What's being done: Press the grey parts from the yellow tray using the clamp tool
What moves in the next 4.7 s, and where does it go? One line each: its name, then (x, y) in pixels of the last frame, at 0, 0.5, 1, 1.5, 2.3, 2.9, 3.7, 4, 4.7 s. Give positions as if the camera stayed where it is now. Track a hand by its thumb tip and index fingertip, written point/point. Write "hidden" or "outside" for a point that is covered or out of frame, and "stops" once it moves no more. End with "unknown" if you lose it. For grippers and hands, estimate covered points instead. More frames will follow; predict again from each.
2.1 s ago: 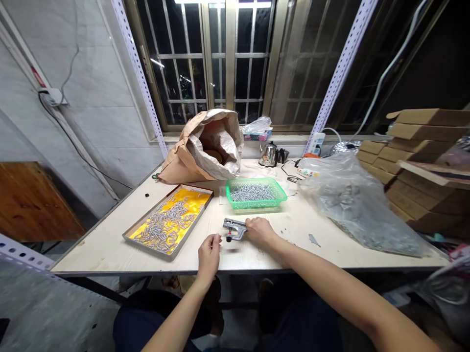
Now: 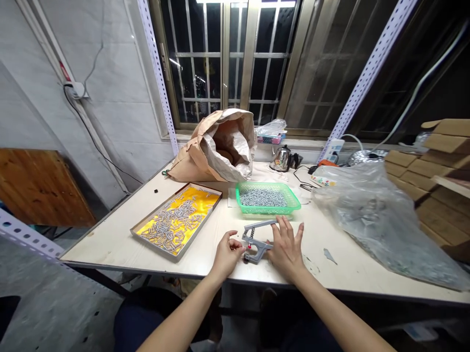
small grey part: (245, 247) (248, 253) (250, 258) (247, 241) (237, 239) hidden hidden hidden hidden
small grey part: hidden hidden hidden hidden hidden hidden (231, 235) (248, 248) (248, 256)
left hand: (246, 248)/(240, 233) (248, 254)/(243, 230) (250, 261)/(244, 231) (231, 240)/(224, 232) (237, 236)/(235, 239) (215, 197)/(215, 196) (231, 227)/(228, 231) (251, 247)/(248, 249) (252, 257)/(250, 259)
right hand: (271, 239)/(271, 225) (272, 242)/(271, 224) (272, 244)/(271, 226) (262, 241)/(266, 239) (265, 239)/(270, 223) (267, 246)/(273, 232) (265, 242)/(270, 228) (268, 242)/(271, 226) (270, 246)/(274, 229)

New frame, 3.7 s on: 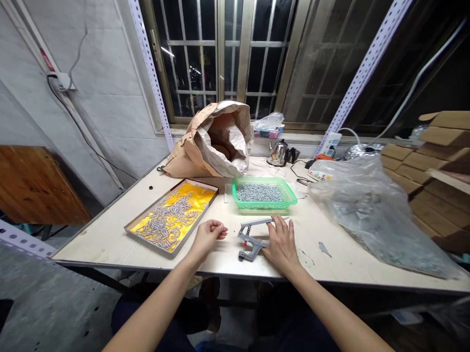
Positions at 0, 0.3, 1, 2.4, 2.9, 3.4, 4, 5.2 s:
grey metal clamp pliers: (254, 242) (254, 240) (254, 245) (247, 233) (256, 240) (253, 240) (252, 240) (252, 246)
small grey part: (226, 231) (244, 243) (244, 251) (234, 238) hidden hidden hidden hidden
small grey part: hidden hidden hidden hidden hidden hidden (235, 235) (241, 251)
left hand: (226, 223)/(223, 227) (246, 243)/(244, 244) (247, 252)/(245, 254) (237, 240)/(237, 242) (241, 187)/(240, 181) (206, 198)/(207, 198) (237, 236)/(233, 233) (242, 254)/(239, 232)
right hand: (261, 237)/(266, 223) (264, 237)/(267, 221) (265, 241)/(270, 224) (252, 232)/(260, 218) (258, 238)/(269, 226) (254, 240)/(265, 226) (261, 238)/(267, 223) (264, 242)/(267, 223)

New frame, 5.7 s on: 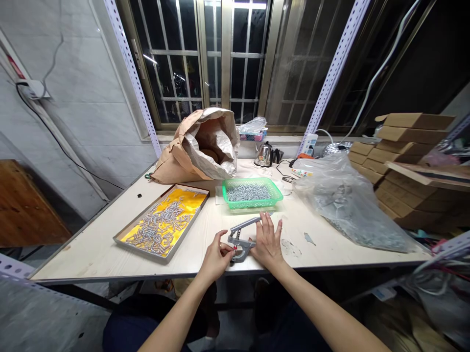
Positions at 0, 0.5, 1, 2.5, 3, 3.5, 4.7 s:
grey metal clamp pliers: (245, 243) (240, 236) (232, 232) (237, 236) stops
small grey part: (234, 250) (231, 245) (223, 239) hidden hidden hidden hidden
left hand: (235, 252)/(228, 232) (218, 236)/(214, 231) (224, 238)/(225, 242) unknown
right hand: (252, 237)/(255, 221) (250, 237)/(252, 234) (236, 227)/(242, 219) (241, 234)/(245, 218) (241, 233)/(245, 220) (242, 234)/(246, 220) (244, 228)/(246, 215)

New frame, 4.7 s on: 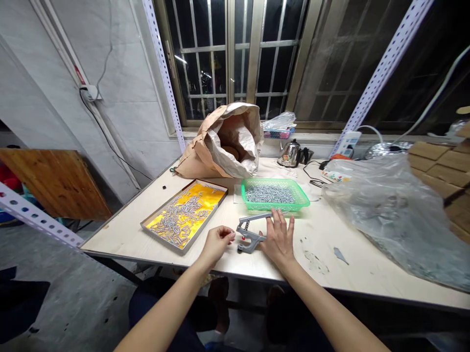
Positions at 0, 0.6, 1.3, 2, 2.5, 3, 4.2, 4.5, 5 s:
small grey part: (234, 236) (243, 243) (243, 241) (226, 225) hidden hidden hidden hidden hidden
small grey part: hidden hidden hidden hidden hidden hidden (233, 253) (232, 253) (227, 244)
left hand: (238, 234)/(234, 235) (245, 246)/(243, 247) (228, 231)/(230, 235) (230, 222)/(230, 226) (220, 195)/(222, 193) (206, 199)/(211, 198) (232, 241)/(234, 242) (230, 251)/(231, 253) (227, 243)/(229, 242)
right hand: (262, 231)/(266, 217) (264, 233)/(267, 216) (259, 236)/(261, 236) (264, 230)/(269, 218) (262, 234)/(267, 221) (261, 232)/(265, 220) (264, 229)/(267, 215) stops

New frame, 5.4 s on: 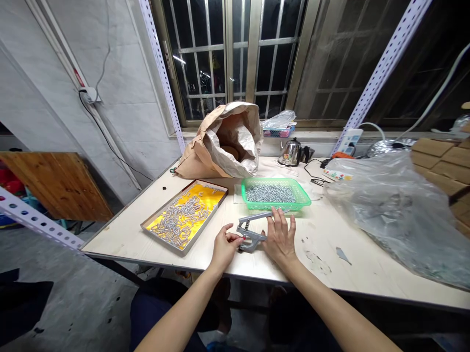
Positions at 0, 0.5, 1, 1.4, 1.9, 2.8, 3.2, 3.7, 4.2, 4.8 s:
small grey part: hidden hidden hidden hidden hidden hidden (206, 192) (247, 242) stops
left hand: (244, 238)/(234, 224) (244, 245)/(236, 221) (242, 242)/(229, 222) (228, 232)/(232, 237) (236, 232)/(236, 236) unknown
right hand: (265, 230)/(266, 216) (266, 232)/(268, 215) (261, 231)/(265, 224) (256, 232)/(261, 229) (264, 230)/(269, 216) (261, 236)/(266, 221) (263, 232)/(266, 219) (268, 235)/(269, 216) (268, 235)/(267, 216) (261, 237)/(265, 236)

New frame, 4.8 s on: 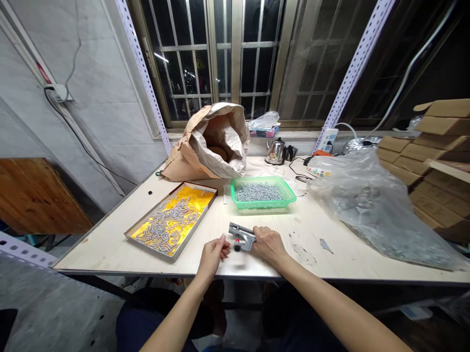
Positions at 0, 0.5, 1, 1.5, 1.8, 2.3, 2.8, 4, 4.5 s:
grey metal clamp pliers: (243, 237) (245, 233) (249, 233) (248, 235) (248, 235) (255, 245) stops
small grey part: (237, 244) (234, 237) (232, 181) hidden hidden hidden hidden hidden hidden
small grey part: hidden hidden hidden hidden hidden hidden hidden (220, 227) (243, 251)
left hand: (226, 234)/(230, 245) (236, 238)/(236, 241) (234, 183)/(233, 183) (191, 193)/(189, 194) (188, 197)/(190, 198) (229, 232)/(231, 231) outside (219, 224)/(220, 224) (246, 251)/(242, 251)
right hand: (251, 235)/(255, 234) (252, 230)/(257, 217) (256, 231)/(261, 217) (255, 234)/(258, 221) (257, 233)/(258, 221) (273, 203)/(273, 203) (437, 134)/(359, 135) (266, 245)/(261, 226) (261, 246)/(264, 223)

